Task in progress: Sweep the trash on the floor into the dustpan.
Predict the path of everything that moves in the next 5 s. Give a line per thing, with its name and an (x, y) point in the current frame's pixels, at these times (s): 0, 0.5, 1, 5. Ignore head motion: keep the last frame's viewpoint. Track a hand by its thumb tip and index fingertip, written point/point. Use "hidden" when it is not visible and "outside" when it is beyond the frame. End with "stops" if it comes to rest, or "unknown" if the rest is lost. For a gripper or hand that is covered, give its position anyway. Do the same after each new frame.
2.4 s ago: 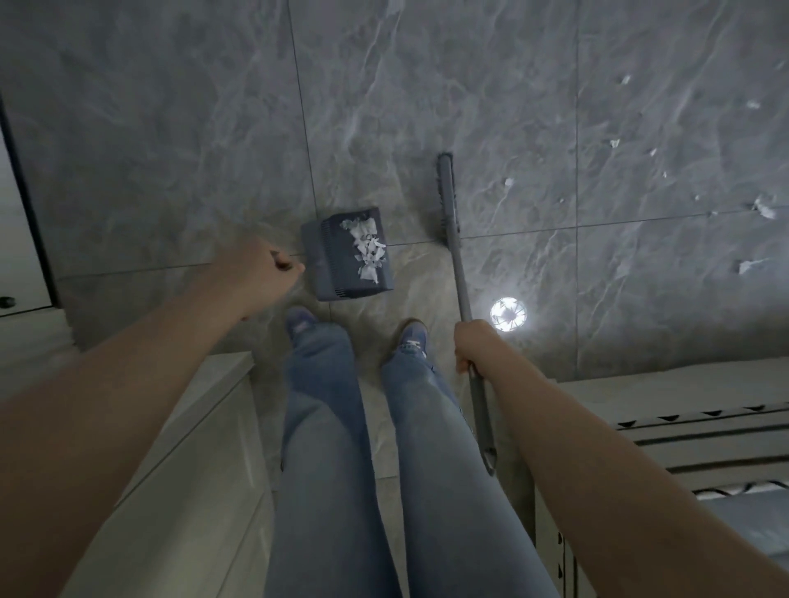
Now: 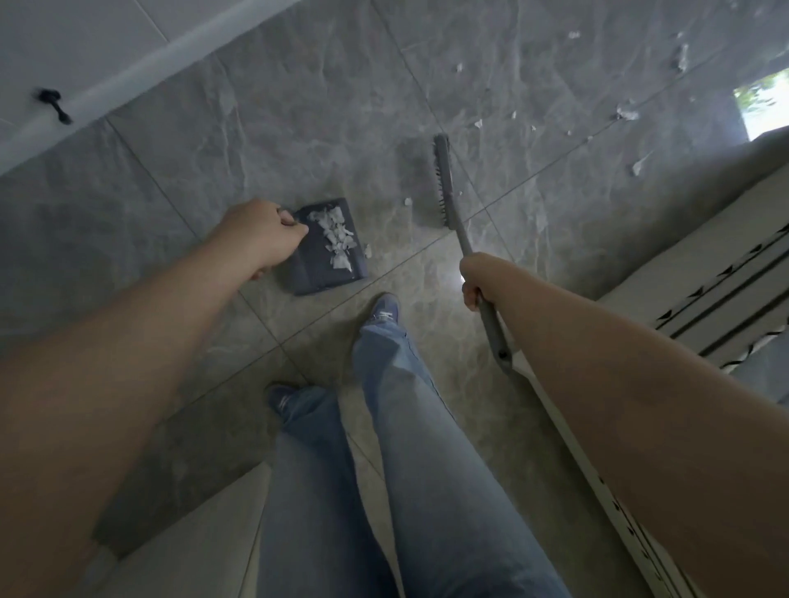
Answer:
gray long-handled broom: (464, 237) (441, 231) (411, 232) (578, 254)
gray long-handled dustpan: (323, 247) (384, 192) (366, 184) (646, 153)
pile of white paper scraps: (335, 237) (397, 179) (377, 170) (655, 154)
left hand: (306, 224)/(297, 237) (345, 185)/(341, 206) (346, 176)/(342, 193) (642, 129)/(631, 121)
right hand: (475, 279)/(474, 287) (453, 277)/(446, 293) (428, 283)/(425, 302) (567, 279)/(565, 281)

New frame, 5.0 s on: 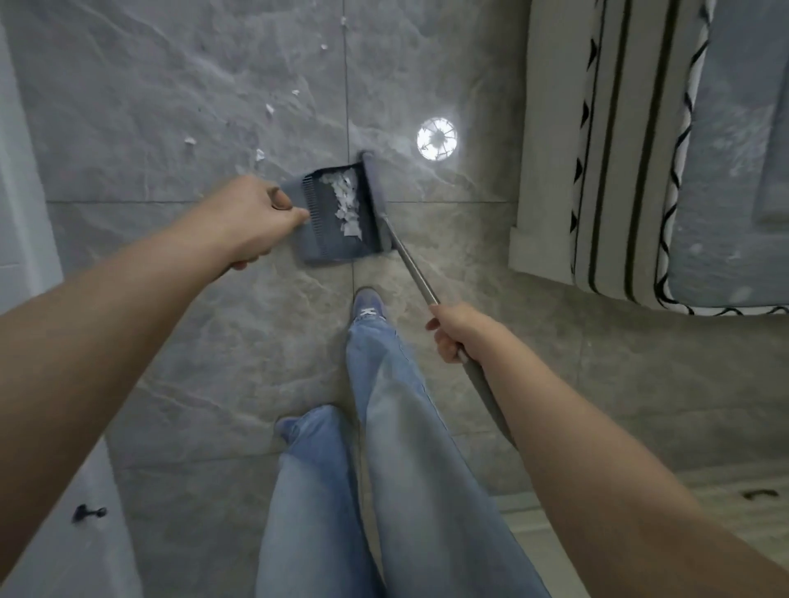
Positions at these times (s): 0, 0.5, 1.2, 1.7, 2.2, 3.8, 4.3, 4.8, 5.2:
gray long-handled broom: (419, 281) (494, 248) (418, 246) (371, 242) (256, 181) (25, 84) (56, 80) outside outside
gray long-handled dustpan: (338, 216) (377, 185) (348, 171) (255, 148) (8, 109) outside outside outside outside
pile of white paper scraps: (345, 203) (391, 173) (361, 158) (271, 139) (15, 83) outside outside outside outside
left hand: (308, 204)/(288, 229) (328, 190)/(316, 214) (333, 194)/(314, 213) (283, 193)/(271, 218) outside outside outside outside outside
right hand: (436, 308)/(432, 327) (486, 294)/(487, 294) (428, 289)/(424, 308) (382, 280)/(376, 292) (280, 219)/(275, 249) (71, 143)/(42, 152) (90, 161)/(123, 156) outside outside

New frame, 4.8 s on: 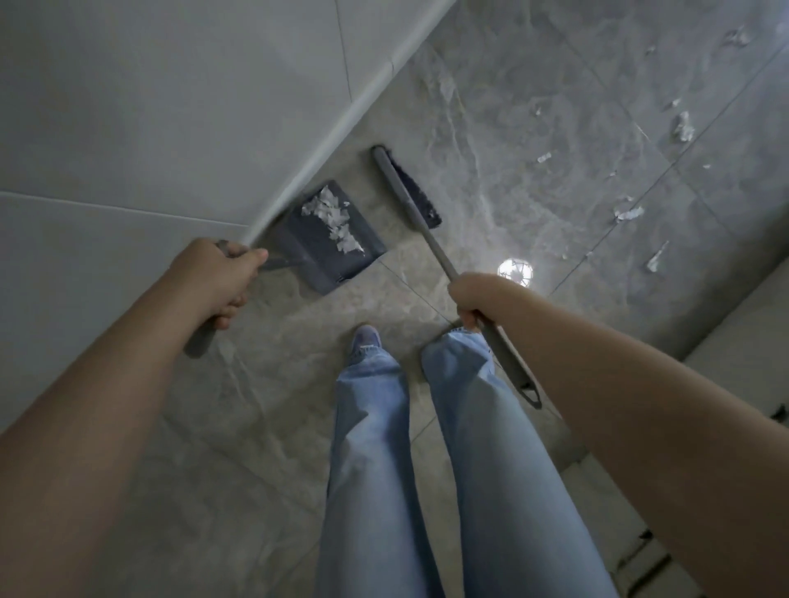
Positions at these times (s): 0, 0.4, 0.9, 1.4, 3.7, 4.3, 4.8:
gray long-handled broom: (444, 260) (444, 246) (490, 246) (570, 269) (780, 425) (762, 421) (707, 403)
gray long-handled dustpan: (328, 238) (320, 238) (343, 237) (470, 219) outside outside outside
pile of white paper scraps: (333, 219) (324, 220) (349, 218) (479, 205) outside outside outside
left hand: (264, 247)/(249, 273) (259, 240)/(247, 265) (283, 246)/(262, 274) (439, 218)/(423, 234) outside/(783, 310) outside outside
right hand: (462, 293)/(460, 307) (452, 287)/(451, 302) (486, 300)/(482, 297) (545, 328)/(566, 329) (742, 440)/(760, 444) (728, 431)/(746, 438) (681, 416)/(674, 420)

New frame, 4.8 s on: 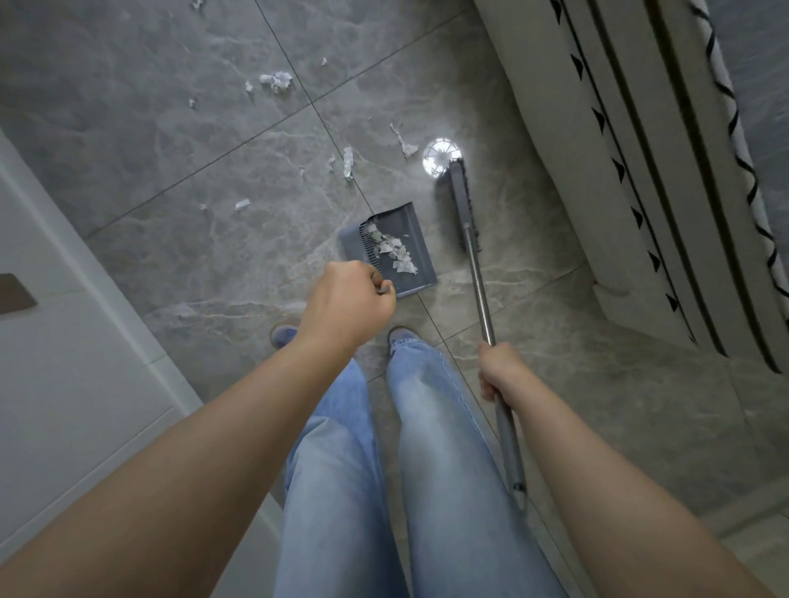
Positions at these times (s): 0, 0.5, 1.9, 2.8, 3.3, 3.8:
gray long-handled broom: (485, 311) (387, 317) (122, 254) (261, 216) (274, 202) (431, 136)
gray long-handled dustpan: (390, 253) (285, 270) outside (116, 173) (154, 143) (261, 80)
pile of white paper scraps: (392, 248) (285, 265) outside (109, 164) (152, 133) (256, 74)
left hand: (379, 277)/(361, 305) (273, 281)/(259, 310) outside (98, 179)/(111, 208) (116, 145)/(128, 179) (264, 83)/(260, 122)
right hand: (482, 348)/(478, 365) (392, 350)/(388, 368) (159, 289)/(141, 301) (292, 248)/(281, 257) (304, 234)/(298, 247) (434, 188)/(430, 187)

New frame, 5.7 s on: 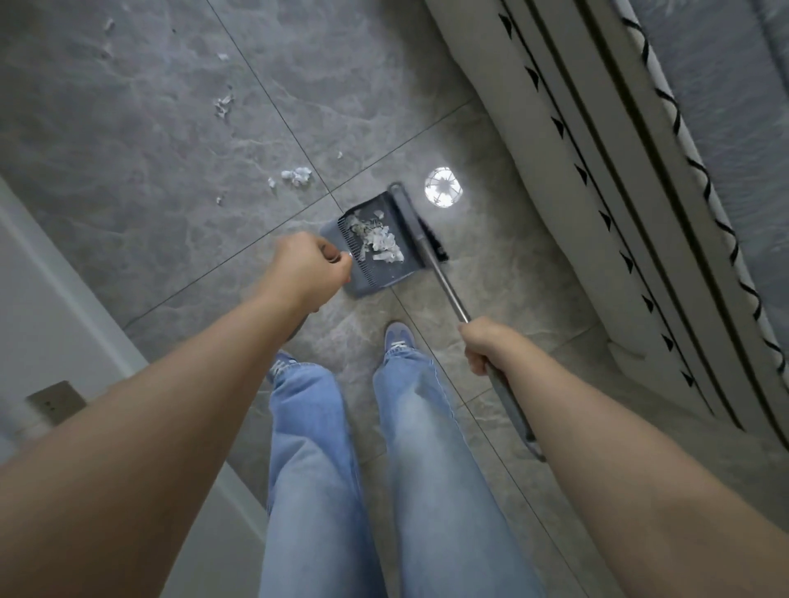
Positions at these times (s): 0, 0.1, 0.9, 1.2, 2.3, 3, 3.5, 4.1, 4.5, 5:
gray long-handled broom: (452, 300) (444, 308) (331, 308) (188, 261) (94, 286) (234, 225) (292, 205) (381, 177) stops
gray long-handled dustpan: (374, 244) (362, 250) (146, 289) outside outside (53, 207) (147, 152) (242, 97) (273, 84) (269, 78)
pile of white paper scraps: (376, 238) (367, 241) (143, 280) outside outside (51, 199) (148, 143) (247, 88) (276, 77) (274, 69)
crumpled white paper wad: (297, 176) (297, 176) (297, 176) (297, 176) (297, 176) (267, 193) hidden hidden hidden hidden
left hand: (340, 253)/(338, 278) (338, 251)/(331, 277) (119, 301)/(132, 333) outside outside (40, 209)/(40, 249) (114, 151)/(104, 193) (207, 91)/(192, 131) (195, 83)/(188, 119) (190, 84)/(192, 117)
right hand: (467, 329)/(468, 345) (455, 342)/(455, 366) (347, 335)/(337, 361) (214, 282)/(206, 304) (126, 297)/(113, 311) (261, 252)/(254, 270) (314, 235)/(306, 248) (392, 206)/(387, 218) unknown

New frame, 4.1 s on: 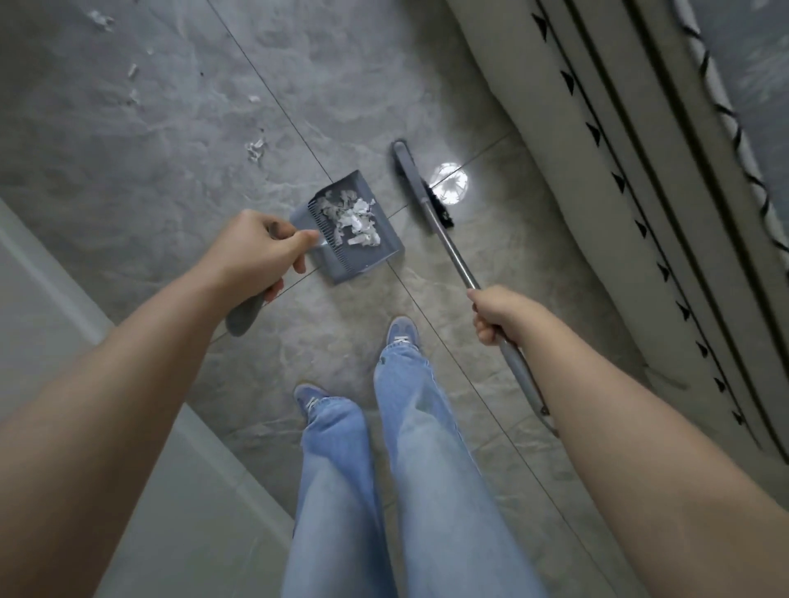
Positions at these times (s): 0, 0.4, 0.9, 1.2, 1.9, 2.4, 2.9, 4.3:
gray long-handled broom: (462, 269) (464, 268) (467, 267) (423, 285) (351, 252) (195, 181) (113, 188) (112, 13)
gray long-handled dustpan: (348, 228) (375, 209) (372, 204) (336, 210) (176, 202) outside outside outside
pile of white paper scraps: (353, 219) (377, 201) (376, 194) (337, 200) (172, 193) outside outside outside
left hand: (315, 228)/(298, 265) (300, 218)/(296, 256) (296, 220)/(300, 254) (294, 222)/(298, 255) (122, 199)/(129, 243) outside outside outside

